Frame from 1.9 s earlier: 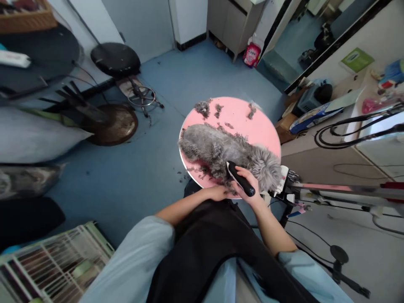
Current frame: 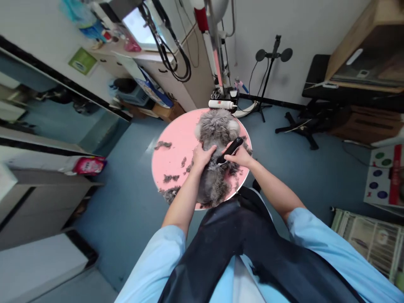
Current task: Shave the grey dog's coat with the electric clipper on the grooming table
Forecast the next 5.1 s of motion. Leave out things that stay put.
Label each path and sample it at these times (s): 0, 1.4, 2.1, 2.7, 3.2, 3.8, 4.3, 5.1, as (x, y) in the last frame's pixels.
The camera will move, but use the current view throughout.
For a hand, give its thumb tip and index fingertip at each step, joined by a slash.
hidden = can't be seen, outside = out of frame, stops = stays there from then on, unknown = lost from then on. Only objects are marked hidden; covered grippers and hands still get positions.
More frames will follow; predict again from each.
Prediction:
black electric clipper: (230, 151) (230, 152) (231, 150) (233, 154) (238, 163) (231, 181) (233, 173) (236, 161)
right hand: (224, 156)/(225, 150) (223, 158)/(227, 150) (226, 155)/(228, 151) (228, 157)/(231, 154) (229, 168)/(234, 164) (224, 180)/(225, 177) unknown

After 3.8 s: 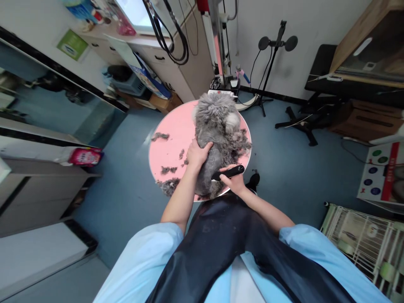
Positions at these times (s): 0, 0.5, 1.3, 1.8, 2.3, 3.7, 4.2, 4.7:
black electric clipper: (229, 173) (231, 165) (234, 153) (235, 159) hidden (237, 172) (245, 135) (241, 133)
left hand: (210, 141)/(197, 138) (217, 143)/(200, 131) (214, 144)/(199, 132) (212, 145)/(198, 132) (215, 154)/(195, 139) (209, 147)/(197, 137) (216, 136)/(200, 125) (216, 135)/(200, 129)

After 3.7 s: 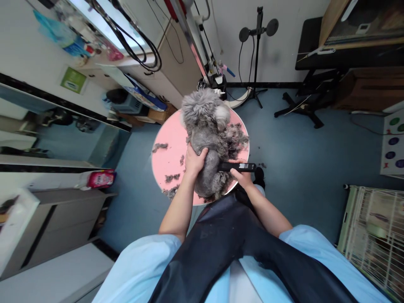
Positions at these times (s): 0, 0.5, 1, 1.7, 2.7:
black electric clipper: (237, 167) (237, 128) (233, 127) (231, 141) (230, 124)
left hand: (205, 148)/(192, 140) (210, 135)/(193, 128) (210, 135)/(193, 131) (208, 134)/(193, 133) (206, 131)/(197, 132)
right hand: (229, 168)/(230, 163) (230, 135)/(231, 130) (226, 133)/(226, 130) (222, 143)/(225, 139) (227, 130)/(224, 125)

